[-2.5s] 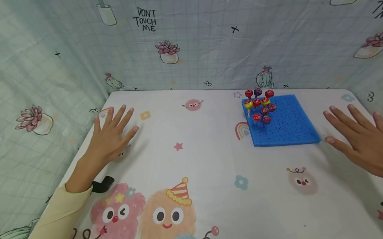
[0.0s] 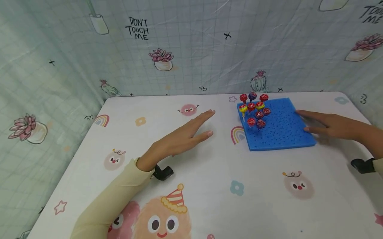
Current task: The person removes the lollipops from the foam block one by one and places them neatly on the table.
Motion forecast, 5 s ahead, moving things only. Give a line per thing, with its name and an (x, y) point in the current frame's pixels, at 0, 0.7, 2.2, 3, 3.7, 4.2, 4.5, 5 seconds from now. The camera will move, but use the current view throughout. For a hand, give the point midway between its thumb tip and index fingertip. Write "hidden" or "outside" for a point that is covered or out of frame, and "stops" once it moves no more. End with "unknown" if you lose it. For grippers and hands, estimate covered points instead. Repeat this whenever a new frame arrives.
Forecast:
yellow lollipop: (243, 110) (243, 110) (242, 106) (236, 100) (232, 100) (222, 101) (213, 99) (197, 102)
left hand: (213, 123) (224, 118) (241, 105) (235, 97) (230, 97) (221, 97) (212, 96) (196, 99)

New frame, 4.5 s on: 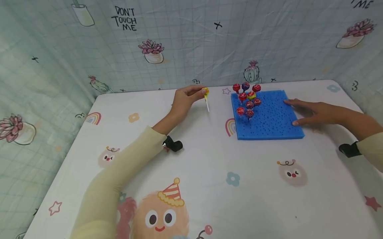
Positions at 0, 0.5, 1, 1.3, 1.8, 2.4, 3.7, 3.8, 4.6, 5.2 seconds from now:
yellow lollipop: (206, 92) (189, 96) (175, 100) (173, 101) (171, 104) (167, 104) stops
left hand: (205, 89) (188, 92) (174, 98) (173, 99) (171, 103) (168, 101) (167, 104) (167, 102) (199, 104) (225, 107)

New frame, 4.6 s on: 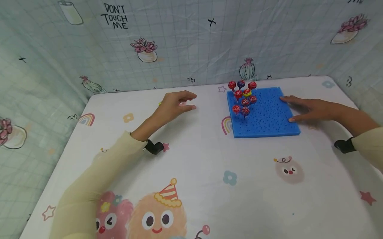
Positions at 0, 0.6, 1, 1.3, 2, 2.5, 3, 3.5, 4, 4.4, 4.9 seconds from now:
pink lollipop: (236, 110) (236, 110) (236, 110) (236, 110) (237, 110) (237, 108) (238, 105) (238, 104) (237, 104) stops
left hand: (194, 102) (220, 106) (235, 109) (238, 110) (237, 110) (239, 109) (239, 105) (238, 104) (237, 103) (237, 105) (237, 101)

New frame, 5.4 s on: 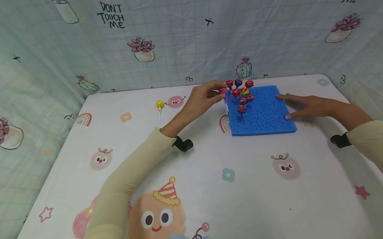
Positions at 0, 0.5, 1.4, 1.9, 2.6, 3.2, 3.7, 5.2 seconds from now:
pink lollipop: (223, 92) (208, 95) (177, 96) (167, 95) (165, 97) (167, 98) (166, 101) (168, 103)
left hand: (224, 91) (210, 95) (178, 96) (168, 96) (165, 97) (164, 97) (164, 100) (166, 102)

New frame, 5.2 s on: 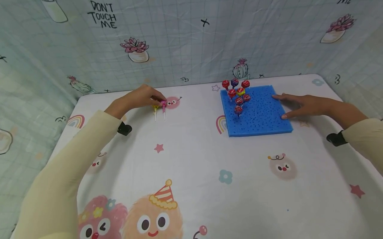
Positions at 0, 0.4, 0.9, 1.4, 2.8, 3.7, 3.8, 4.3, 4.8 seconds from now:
left hand: (162, 104) (161, 104) (161, 104) (165, 104) (241, 114) (243, 114) (243, 113) (242, 107) (234, 105)

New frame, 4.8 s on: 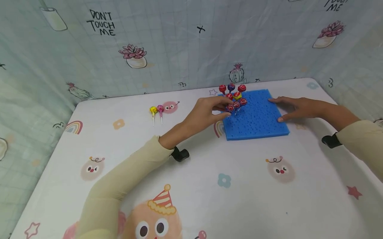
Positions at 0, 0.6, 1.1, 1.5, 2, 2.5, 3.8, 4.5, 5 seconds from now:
purple lollipop: (230, 108) (217, 109) (198, 108) (180, 103) (165, 102) (165, 105) (167, 106) stops
left hand: (231, 111) (219, 111) (199, 109) (181, 103) (165, 103) (165, 106) (166, 108) stops

